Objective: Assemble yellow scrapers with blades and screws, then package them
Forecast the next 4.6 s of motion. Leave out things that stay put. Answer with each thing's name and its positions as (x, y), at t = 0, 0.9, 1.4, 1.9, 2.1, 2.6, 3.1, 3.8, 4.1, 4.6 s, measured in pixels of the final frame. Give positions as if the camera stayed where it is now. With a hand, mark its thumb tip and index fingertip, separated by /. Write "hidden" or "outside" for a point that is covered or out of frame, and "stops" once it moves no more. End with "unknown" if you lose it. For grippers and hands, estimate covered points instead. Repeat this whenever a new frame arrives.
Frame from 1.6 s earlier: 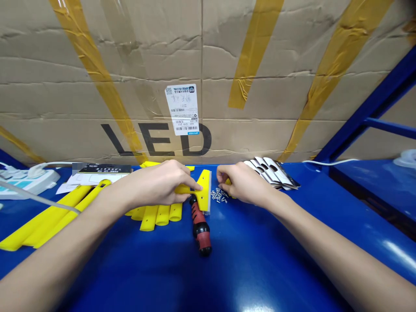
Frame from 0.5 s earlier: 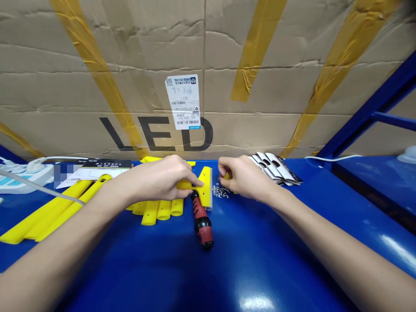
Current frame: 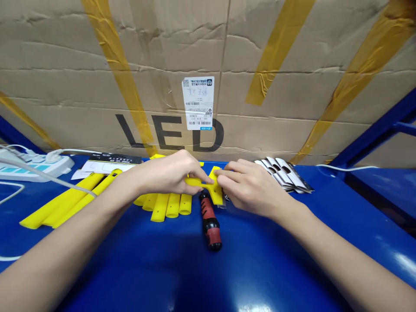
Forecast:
yellow scraper with blade: (190, 182) (188, 182) (190, 183) (187, 178) (187, 177) (188, 174) (197, 176) (202, 176) (187, 178) (187, 180)
left hand: (202, 188)/(214, 186) (196, 187)/(209, 187) (198, 188)/(210, 188) (197, 182)/(208, 179) (196, 182)/(206, 178) (198, 178)/(206, 173) (210, 182)/(219, 176) (215, 181)/(233, 187) (216, 165)/(220, 159) (216, 161)/(216, 153)
right hand: (223, 182)/(222, 189) (232, 182)/(232, 184) (234, 183)/(234, 183) (221, 183)/(230, 194) (225, 191)/(226, 198) (231, 195)/(227, 198) (223, 180)/(222, 177) (228, 178)/(229, 179) (238, 183)/(232, 181) (237, 189)/(229, 189)

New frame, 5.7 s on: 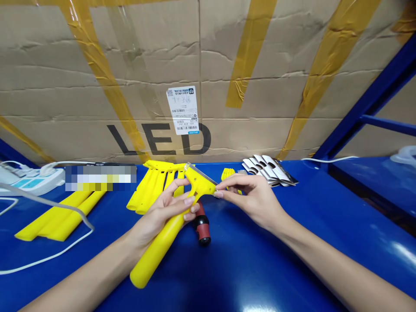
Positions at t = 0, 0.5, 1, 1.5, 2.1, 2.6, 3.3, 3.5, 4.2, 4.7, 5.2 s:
yellow scraper with blade: (174, 224) (175, 222) (178, 223) (174, 220) (176, 221) (180, 225) (179, 227) (180, 228) (182, 228) (164, 209) (160, 210)
small silver screw: (215, 192) (212, 191) (215, 192) (210, 186) (212, 189) (217, 192) (220, 197) (221, 199) (222, 197) (194, 174) (188, 175)
small silver screw: hidden hidden hidden hidden (227, 188) (224, 184) (205, 186) (206, 188) (207, 186) (180, 164) (175, 167)
left hand: (195, 200)/(189, 183) (197, 200)/(192, 185) (199, 200)/(193, 182) (194, 196)/(186, 179) (196, 198)/(188, 181) (203, 199)/(194, 183) (206, 204)/(201, 187) (207, 207)/(202, 189) (210, 207)/(203, 189) (183, 183)/(174, 171) (178, 182)/(170, 171)
right hand: (215, 192)/(214, 190) (211, 192)/(213, 190) (216, 194)/(220, 178) (236, 192)/(232, 193) (236, 194)/(227, 194) (224, 186)/(225, 183) (207, 186)/(209, 186) (207, 189)/(210, 171) (206, 188)/(210, 174) (205, 203)/(212, 201) (201, 223)/(198, 214)

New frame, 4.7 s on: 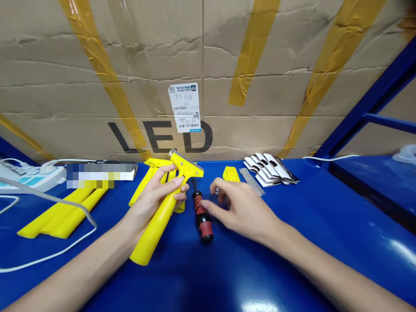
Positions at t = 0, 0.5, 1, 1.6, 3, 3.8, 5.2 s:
yellow scraper with blade: (166, 207) (163, 208) (165, 211) (170, 220) (172, 218) (182, 217) (182, 219)
red and black screwdriver: (201, 211) (204, 211) (244, 174) (254, 187) (255, 182) (259, 178) (257, 178)
small silver screw: (196, 172) (190, 173) (194, 174) (200, 182) (198, 179) (203, 178) (204, 180)
small silver screw: (183, 162) (177, 165) (179, 166) (185, 174) (186, 173) (192, 171) (193, 173)
left hand: (185, 181)/(176, 169) (180, 180)/(172, 168) (184, 183)/(174, 172) (192, 190)/(180, 178) (194, 190)/(179, 178) (207, 187)/(186, 178) (207, 186)/(185, 178)
right hand: (207, 201)/(214, 199) (203, 221)/(200, 212) (248, 172)/(243, 168) (257, 185)/(253, 182) (260, 186)/(254, 174) (271, 175)/(268, 168) (274, 168)/(268, 170)

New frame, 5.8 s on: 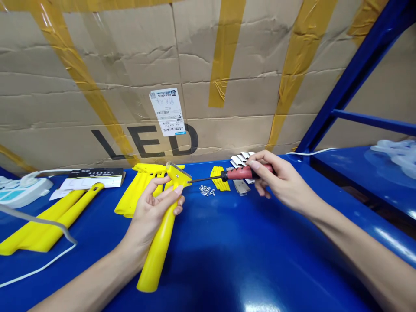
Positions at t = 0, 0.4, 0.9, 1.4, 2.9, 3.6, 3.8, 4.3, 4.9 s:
right hand: (250, 163)/(248, 168) (250, 162)/(247, 169) (247, 169)/(245, 168) (248, 169)/(246, 166) (245, 173)/(243, 166) (240, 175)/(238, 174) (241, 173)/(240, 173) (244, 178)/(242, 172) (249, 165)/(246, 161)

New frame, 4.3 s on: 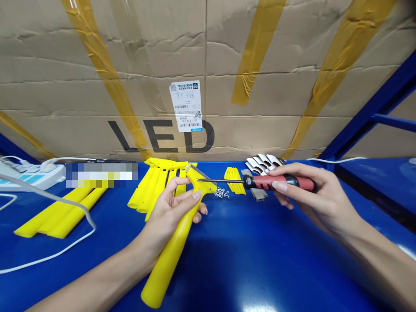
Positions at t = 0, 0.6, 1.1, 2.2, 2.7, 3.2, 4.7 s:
yellow scraper with blade: (181, 229) (180, 225) (184, 221) (185, 221) (192, 231) (186, 223) (187, 223)
right hand: (272, 184)/(268, 177) (284, 170)/(275, 165) (275, 177)/(271, 170) (283, 174)/(276, 166) (290, 162)/(279, 172) (289, 169)/(280, 165) (280, 177)/(274, 167)

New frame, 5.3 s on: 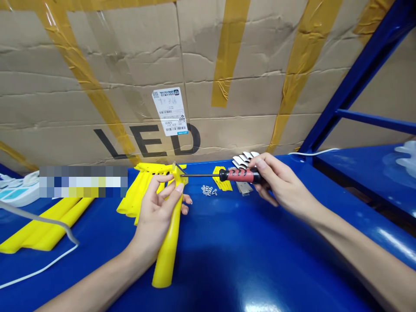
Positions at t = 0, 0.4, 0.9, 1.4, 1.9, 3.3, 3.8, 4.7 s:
yellow scraper with blade: (172, 221) (171, 220) (173, 223) (172, 204) (154, 187) (222, 198) (221, 200) (185, 191)
red and black screwdriver: (237, 175) (236, 175) (240, 175) (248, 168) (224, 199) (199, 203) stops
black and white packaging card: hidden hidden hidden hidden hidden (274, 163) (266, 164) (250, 148)
left hand: (190, 184)/(174, 180) (190, 184)/(175, 180) (193, 187)/(176, 183) (188, 166)/(177, 157) (178, 155)/(183, 158) (254, 180)/(250, 176) (252, 180)/(249, 177) (198, 162)/(199, 157)
right hand: (255, 161)/(251, 166) (251, 165)/(247, 169) (245, 172)/(242, 171) (252, 162)/(248, 165) (215, 194)/(210, 188) (275, 159)/(269, 159) (267, 172)/(262, 163) (250, 151)/(258, 158)

